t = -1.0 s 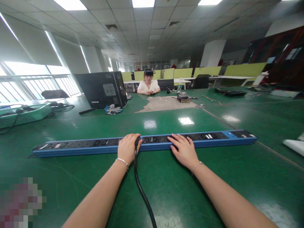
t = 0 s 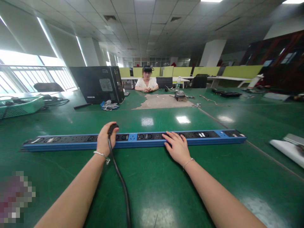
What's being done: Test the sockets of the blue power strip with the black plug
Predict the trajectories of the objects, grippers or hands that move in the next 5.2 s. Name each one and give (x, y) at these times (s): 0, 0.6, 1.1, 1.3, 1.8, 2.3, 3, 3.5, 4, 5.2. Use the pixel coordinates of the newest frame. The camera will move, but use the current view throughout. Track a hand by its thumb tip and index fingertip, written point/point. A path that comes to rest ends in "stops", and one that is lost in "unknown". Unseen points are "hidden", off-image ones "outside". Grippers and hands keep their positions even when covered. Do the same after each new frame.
black plug with power cord: (113, 128) (103, 135) (105, 138) (106, 137) (105, 138) (105, 138) (103, 135) (124, 133) (132, 136) (133, 136)
left hand: (117, 128)/(116, 124) (109, 137)/(109, 132) (110, 139)/(110, 134) (110, 139)/(111, 134) (111, 139)/(111, 133) (110, 139)/(110, 133) (107, 135)/(107, 130) (127, 136)/(127, 130) (135, 137)/(135, 132) (135, 139)/(136, 132)

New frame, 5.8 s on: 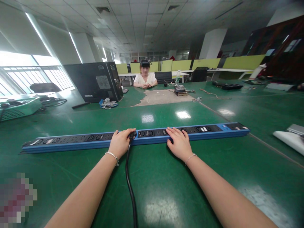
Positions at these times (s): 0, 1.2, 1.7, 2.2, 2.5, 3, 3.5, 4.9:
black plug with power cord: (132, 135) (135, 130) (156, 128) (158, 129) (159, 132) stops
left hand: (132, 136)/(136, 131) (138, 132)/(137, 126) (159, 130)/(157, 125) (160, 132)/(159, 126) (160, 133)/(160, 128) (157, 138)/(160, 127) (153, 140)/(149, 130) (153, 140)/(148, 130)
right hand: (170, 139)/(165, 130) (169, 139)/(165, 131) (169, 140)/(165, 131) (169, 140)/(165, 131) (169, 140)/(165, 130) (169, 140)/(166, 128) (157, 134)/(153, 128) (158, 132)/(156, 127)

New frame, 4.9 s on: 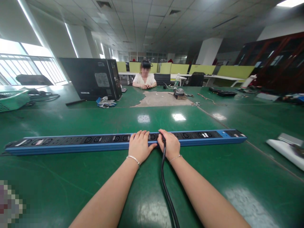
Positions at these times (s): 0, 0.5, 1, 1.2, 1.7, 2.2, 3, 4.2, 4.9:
black plug with power cord: (162, 137) (163, 135) (163, 136) (163, 135) (163, 136) (163, 135) (182, 129) (198, 134) (197, 135)
right hand: (160, 136)/(158, 131) (160, 136)/(161, 131) (159, 135)/(160, 130) (160, 134)/(160, 131) (159, 135)/(161, 130) (160, 133)/(160, 131) (180, 127)/(179, 126) (194, 135)/(195, 130) (203, 130)/(201, 130)

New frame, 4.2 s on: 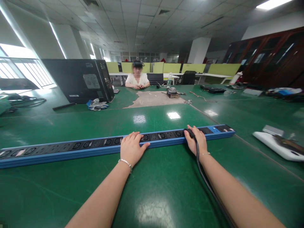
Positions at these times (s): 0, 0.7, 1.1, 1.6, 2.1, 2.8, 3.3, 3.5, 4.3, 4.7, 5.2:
black plug with power cord: (190, 132) (189, 132) (187, 132) (188, 132) (205, 125) (209, 129) (209, 130) (210, 130) (210, 129) (226, 126) (218, 126)
right hand: (186, 132)/(187, 128) (194, 127)/(192, 127) (186, 130)/(189, 133) (185, 130)/(190, 133) (207, 121)/(207, 126) (207, 127)/(211, 129) (207, 127)/(210, 130) (207, 128)/(211, 130) (208, 126)/(211, 133) (226, 122)/(230, 129) (215, 125)/(218, 128)

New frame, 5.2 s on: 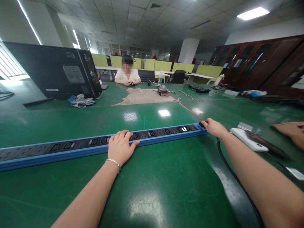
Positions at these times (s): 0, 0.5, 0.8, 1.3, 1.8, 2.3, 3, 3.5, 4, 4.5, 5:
black plug with power cord: (203, 124) (201, 125) (202, 125) (201, 125) (203, 123) (196, 124) (195, 126) (195, 126) (195, 125) (195, 126) (191, 125)
right hand: (201, 122)/(203, 125) (199, 124)/(201, 126) (199, 124)/(201, 126) (199, 124)/(201, 126) (202, 120)/(204, 127) (195, 122)/(196, 126) (193, 124)/(194, 127) (193, 125)/(195, 127) (193, 125)/(195, 128) (193, 125)/(195, 128) (191, 121)/(191, 126)

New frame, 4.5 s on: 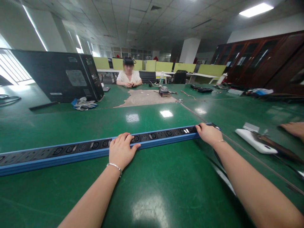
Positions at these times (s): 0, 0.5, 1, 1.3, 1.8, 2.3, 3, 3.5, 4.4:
black plug with power cord: (198, 127) (193, 126) (179, 128) (177, 129) (177, 129) (176, 129) (177, 130) (177, 130) (191, 108)
right hand: (196, 126)/(198, 130) (194, 122)/(194, 127) (178, 125)/(179, 128) (177, 127)/(178, 129) (176, 128)/(176, 129) (176, 127)/(175, 129) (176, 127)/(177, 129) (176, 128)/(178, 129) (189, 108)/(189, 112)

